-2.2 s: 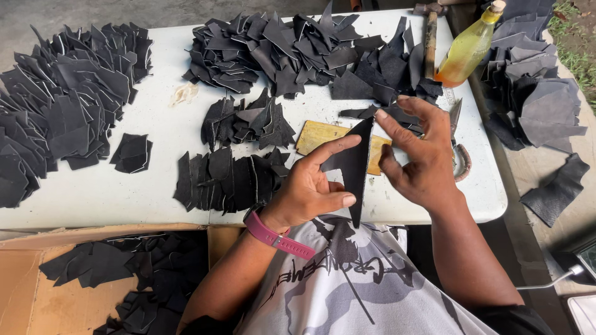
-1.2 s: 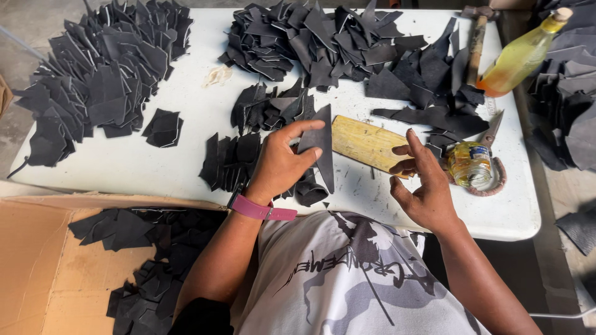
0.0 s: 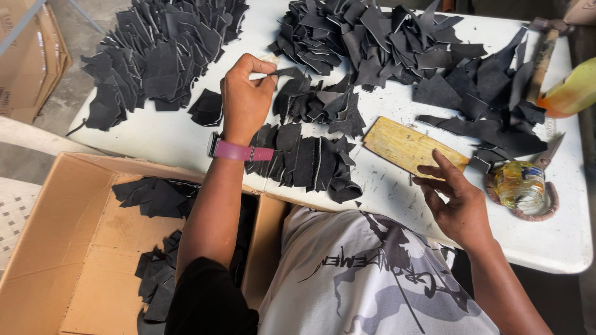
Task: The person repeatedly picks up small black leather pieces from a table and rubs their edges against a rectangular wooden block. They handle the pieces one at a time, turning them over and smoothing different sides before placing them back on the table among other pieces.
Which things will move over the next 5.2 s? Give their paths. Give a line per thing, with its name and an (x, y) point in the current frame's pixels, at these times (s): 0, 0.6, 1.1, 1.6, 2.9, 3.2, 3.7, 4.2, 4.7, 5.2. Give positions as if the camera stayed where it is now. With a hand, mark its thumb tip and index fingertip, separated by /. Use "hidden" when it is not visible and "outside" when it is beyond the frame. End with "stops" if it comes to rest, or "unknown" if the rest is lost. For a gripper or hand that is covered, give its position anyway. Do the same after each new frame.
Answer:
triangular black leather piece: (435, 92) (428, 91) (431, 103) (421, 145) (440, 172) (442, 177) (438, 176) (433, 166) (429, 165) (428, 157)
left hand: (272, 78)/(267, 73) (266, 108)/(278, 103) (322, 91)/(312, 61) (417, 153)/(418, 124) (431, 174)/(450, 146) (435, 180)/(454, 152) (430, 176)/(449, 149) (426, 168)/(440, 147) (420, 169)/(433, 148) (415, 170)/(429, 146)
right hand: (425, 191)/(436, 152) (426, 105)/(451, 57) (463, 91)/(510, 55) (504, 176)/(508, 134) (491, 231)/(499, 165) (485, 206)/(504, 146) (480, 208)/(490, 155) (442, 241)/(438, 197) (443, 227)/(449, 181) (515, 244)/(524, 201)

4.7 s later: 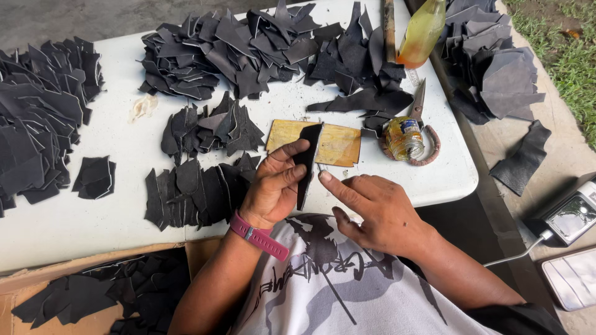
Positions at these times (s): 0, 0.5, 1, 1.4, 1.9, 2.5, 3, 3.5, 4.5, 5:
triangular black leather piece: (306, 160) (302, 154) (313, 154) (305, 152) (310, 158) (303, 151) (303, 162) (310, 169) (225, 120) (218, 125)
left hand: (301, 167)/(306, 142) (297, 170)/(300, 143) (309, 180)/(312, 143) (301, 177)/(303, 140) (305, 181)/(309, 147) (299, 174)/(301, 142) (300, 179)/(301, 149) (305, 189)/(312, 150) (208, 112)/(220, 107) (193, 129)/(216, 116)
right hand: (339, 213)/(321, 172) (411, 195)/(405, 154) (349, 226)/(328, 164) (348, 229)/(316, 199) (352, 187)/(320, 162) (335, 236)/(308, 220) (342, 190)/(315, 171) (348, 162)/(327, 129) (325, 191)/(329, 139) (325, 113)/(312, 69)

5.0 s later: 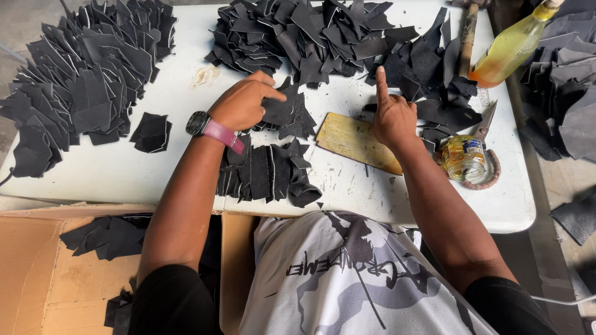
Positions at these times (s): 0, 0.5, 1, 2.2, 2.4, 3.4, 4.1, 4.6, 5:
long black leather strip: hidden (371, 116) (367, 132) (372, 160) (371, 160) (372, 178) (366, 176) (354, 167) (358, 171)
small glass glue jar: (475, 155) (475, 155) (475, 155) (468, 154) (456, 147) (468, 145) stops
left hand: (257, 106)/(282, 97) (344, 116)/(341, 88) (366, 156)/(357, 109) (372, 162)/(379, 139) (372, 161)/(378, 138) (373, 169)/(387, 141) (369, 165)/(382, 139) (353, 159)/(364, 132) (359, 163)/(371, 137)
right hand: (385, 115)/(384, 67) (390, 91)/(430, 40) (450, 161)/(452, 130) (443, 174)/(490, 120) (429, 165)/(480, 117) (406, 185)/(416, 129) (404, 203)/(394, 170) (447, 202)/(448, 161) (447, 201)/(440, 171)

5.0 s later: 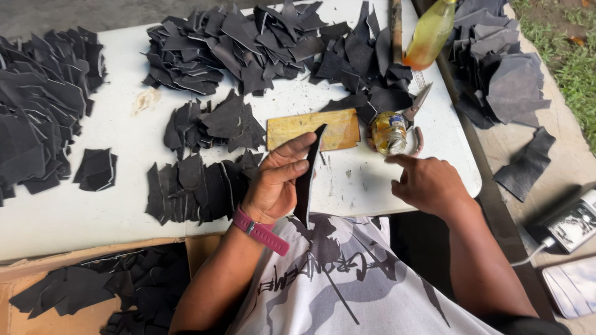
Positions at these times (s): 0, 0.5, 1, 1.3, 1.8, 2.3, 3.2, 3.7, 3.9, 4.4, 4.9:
long black leather strip: (307, 173) (314, 181) (313, 178) (310, 173) (315, 164) (312, 151) (289, 132) (297, 131) (304, 134) (316, 138) (319, 142)
left hand: (306, 165)/(313, 138) (316, 175)/(325, 142) (312, 170)/(321, 138) (309, 163)/(316, 139) (313, 177)/(319, 131) (314, 171)/(311, 132) (302, 162)/(291, 123) (301, 168)/(298, 125) (305, 170)/(304, 126) (312, 174)/(316, 132) (311, 180)/(317, 136)
right hand: (398, 186)/(388, 159) (360, 182)/(351, 126) (351, 213)/(328, 183) (349, 227)/(318, 208) (347, 197)/(328, 158) (340, 200)/(324, 146) (360, 204)/(345, 180) (396, 182)/(387, 150) (388, 188)/(376, 154) (353, 227)/(322, 201) (356, 203)/(327, 178)

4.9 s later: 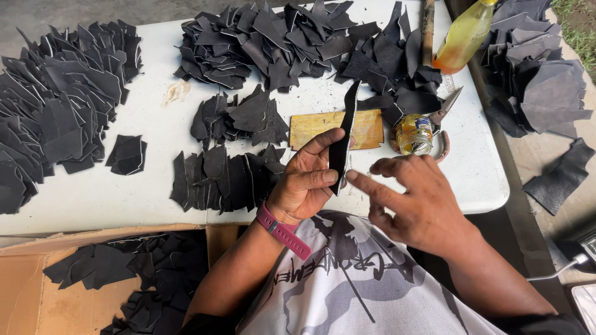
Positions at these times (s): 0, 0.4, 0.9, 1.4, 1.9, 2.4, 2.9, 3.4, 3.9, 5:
long black leather strip: (342, 140) (342, 143) (341, 142) (327, 129) (336, 132) (332, 146) (320, 144) (324, 145) (337, 151) (337, 165)
left hand: (332, 177)/(340, 134) (331, 181)/(343, 139) (333, 177)/(341, 137) (326, 164)/(328, 123) (334, 160)/(337, 139) (329, 168)/(332, 135) (317, 164)/(320, 132) (320, 164)/(322, 134) (333, 170)/(338, 139) (333, 186)/(342, 145)
right hand: (376, 203)/(350, 176) (380, 183)/(361, 146) (368, 191)/(360, 143) (364, 217)/(337, 194) (365, 196)/(349, 166) (365, 197)/(338, 168) (403, 212)/(389, 167) (418, 185)/(416, 155) (382, 219)/(365, 175) (377, 175)/(354, 140)

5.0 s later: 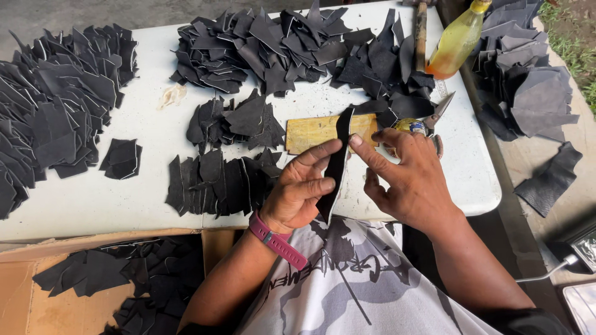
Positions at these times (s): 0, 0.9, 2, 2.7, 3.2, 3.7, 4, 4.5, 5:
long black leather strip: (335, 165) (258, 133) (231, 177) stops
short rectangular black leather piece: hidden hidden hidden (372, 130) (358, 134) (344, 140) (350, 147) (350, 146) (356, 165)
left hand: (331, 185)/(340, 144) (255, 137)/(245, 115) (219, 180)/(231, 170) (352, 167)/(354, 147) (354, 144)/(351, 128) (340, 148)/(342, 130) (346, 155)/(343, 126) (346, 158)/(350, 140) (350, 171)/(360, 136)
right hand: (374, 175)/(352, 140) (356, 187)/(351, 139) (398, 118)/(409, 59) (396, 125)/(407, 65) (385, 174)/(399, 124) (422, 180)/(417, 148) (416, 178)/(413, 149) (421, 181)/(413, 155) (400, 181)/(390, 145)

